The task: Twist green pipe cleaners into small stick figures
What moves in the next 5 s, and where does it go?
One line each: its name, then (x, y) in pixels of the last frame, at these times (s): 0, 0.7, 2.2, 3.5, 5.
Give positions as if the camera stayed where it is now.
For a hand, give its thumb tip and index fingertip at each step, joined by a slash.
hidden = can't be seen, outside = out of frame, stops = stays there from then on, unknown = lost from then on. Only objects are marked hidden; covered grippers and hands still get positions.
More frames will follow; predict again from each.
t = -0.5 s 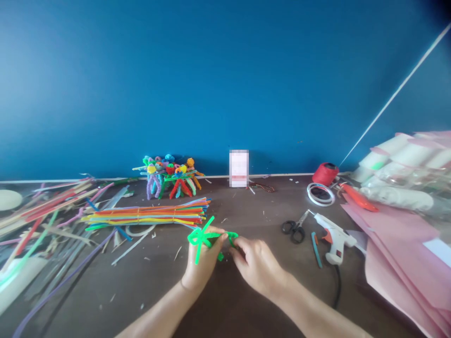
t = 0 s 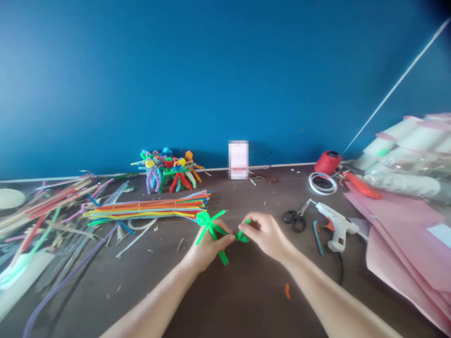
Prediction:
left hand: (234, 235)/(229, 235) (225, 223)/(221, 225) (228, 226)/(224, 225) (225, 221)/(224, 224) (228, 225)/(226, 223)
right hand: (240, 226)/(242, 233) (235, 231)/(235, 246) (229, 238)/(233, 249) (243, 229)/(236, 229) (242, 229)/(233, 226)

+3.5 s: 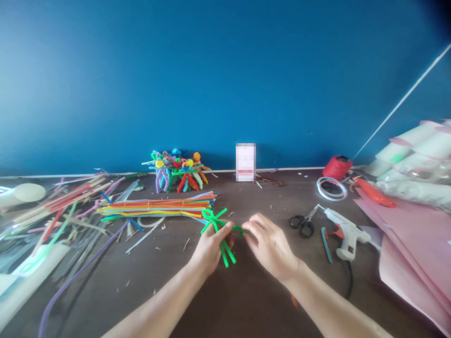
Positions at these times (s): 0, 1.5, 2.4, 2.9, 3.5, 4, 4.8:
left hand: (232, 223)/(230, 226) (235, 227)/(232, 225) (236, 229)/(232, 230) (237, 235)/(236, 234) (235, 229)/(232, 229) (236, 232)/(235, 233) (236, 234)/(237, 231)
right hand: (249, 232)/(242, 231) (248, 231)/(240, 228) (244, 235)/(241, 231) (244, 233)/(246, 239) (248, 230)/(247, 227) (245, 234)/(239, 233) (243, 238)/(242, 239)

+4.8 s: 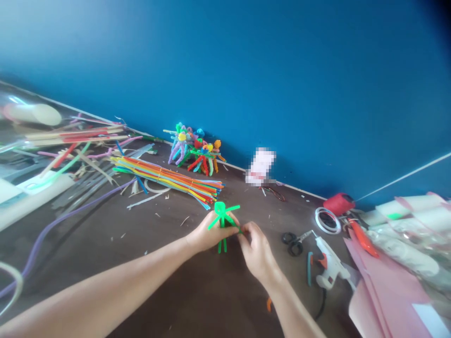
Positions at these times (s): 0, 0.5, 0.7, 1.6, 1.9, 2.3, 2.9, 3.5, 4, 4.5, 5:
green pipe cleaner stick figure: (223, 219) (225, 217) (223, 213) (194, 191) (192, 190) (193, 189) (213, 204) (224, 209) (227, 217) (218, 236) (199, 188)
long orange pipe cleaner: hidden hidden hidden hidden (179, 176) (264, 184) (274, 214) (287, 257) (291, 261) (251, 202) (251, 202)
left hand: (238, 228)/(239, 226) (238, 227)/(238, 226) (235, 221)/(237, 221) (188, 180)/(199, 183) (186, 180)/(201, 182) (187, 180)/(200, 184) (225, 203)/(225, 204) (235, 218)/(233, 214) (237, 228)/(236, 225) (215, 255)/(224, 252) (206, 184)/(206, 184)
right hand: (241, 234)/(239, 235) (240, 232)/(239, 237) (236, 230)/(237, 215) (211, 193)/(208, 194) (218, 189)/(215, 189) (287, 187)/(284, 188) unknown

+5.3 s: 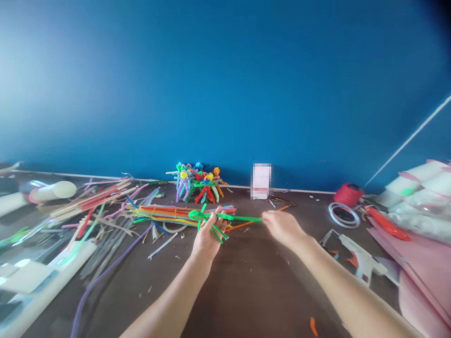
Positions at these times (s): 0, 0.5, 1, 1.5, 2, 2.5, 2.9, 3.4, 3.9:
green pipe cleaner stick figure: (211, 220) (213, 220) (240, 233) (256, 236) (257, 277) (255, 271) (259, 271) (253, 261) (251, 263)
long green pipe cleaner: (229, 218) (316, 210) (332, 247) (360, 311) (358, 312) (299, 296) (301, 293) (314, 298) (305, 300)
left hand: (215, 214)/(215, 213) (220, 216)/(221, 215) (249, 238)/(247, 234) (226, 221)/(241, 216) (267, 267)/(269, 256) (260, 254)/(262, 246) (263, 256)/(264, 253) (257, 246)/(254, 247) (255, 247)/(252, 247)
right hand: (267, 220)/(265, 225) (364, 214)/(365, 214) unknown

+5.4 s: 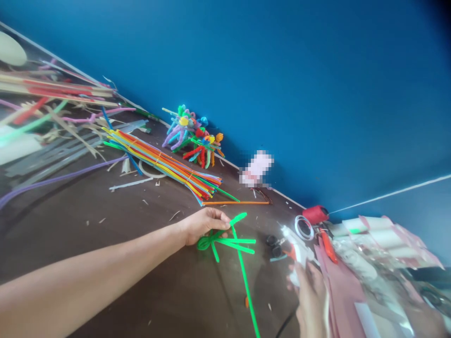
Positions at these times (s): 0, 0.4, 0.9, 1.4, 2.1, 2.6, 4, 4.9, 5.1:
green pipe cleaner stick figure: (221, 240) (219, 241) (224, 242) (227, 245) (226, 244) (226, 245) (231, 244) (225, 244) (224, 244)
long green pipe cleaner: (245, 279) (245, 280) (240, 274) (252, 280) (256, 286) (257, 287) (253, 294) (255, 291) (254, 290)
white hot glue gun: (299, 252) (297, 257) (303, 267) stops
left hand: (234, 225)/(228, 225) (233, 227)/(228, 227) (235, 228)/(231, 227) (237, 233)/(233, 229) (236, 232)/(230, 230) (237, 233)/(230, 232) (229, 234)/(227, 236) (237, 232)/(232, 235) (237, 235)/(231, 235)
right hand: (293, 260)/(298, 259) (288, 255)/(290, 252) (235, 233)/(232, 234) (239, 234)/(233, 237) (237, 236)/(232, 236) (235, 236)/(231, 239) (238, 237)/(241, 246) (237, 236)/(236, 242) (236, 237)/(234, 242)

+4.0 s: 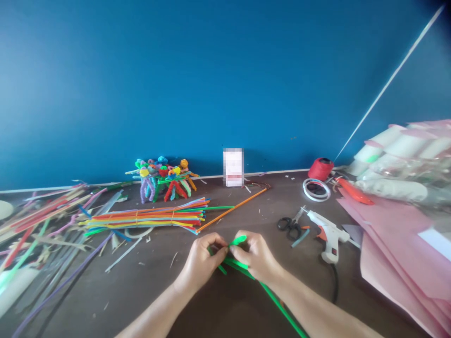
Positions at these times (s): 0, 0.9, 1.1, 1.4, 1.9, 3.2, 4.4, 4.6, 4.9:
green pipe cleaner stick figure: (231, 258) (221, 262) (220, 264) (217, 267) (219, 270) (222, 266) (230, 253) (230, 252) (223, 248)
long green pipe cleaner: (273, 299) (268, 296) (266, 296) (264, 300) (266, 299) (263, 296) (264, 296) (264, 295) (257, 289)
left hand: (227, 249)/(227, 252) (226, 244)/(226, 249) (227, 248)/(225, 250) (226, 252)/(223, 253) (226, 255)/(224, 252) (231, 253)/(225, 250) (228, 249)/(231, 246) (228, 248)/(233, 242) (225, 240)/(230, 238)
right hand: (233, 247)/(240, 255) (229, 248)/(232, 254) (229, 249)/(231, 255) (228, 253)/(230, 258) (230, 254)/(229, 259) (231, 251)/(234, 258) (232, 244)/(236, 253) (231, 243)/(237, 252) (226, 246)/(229, 249)

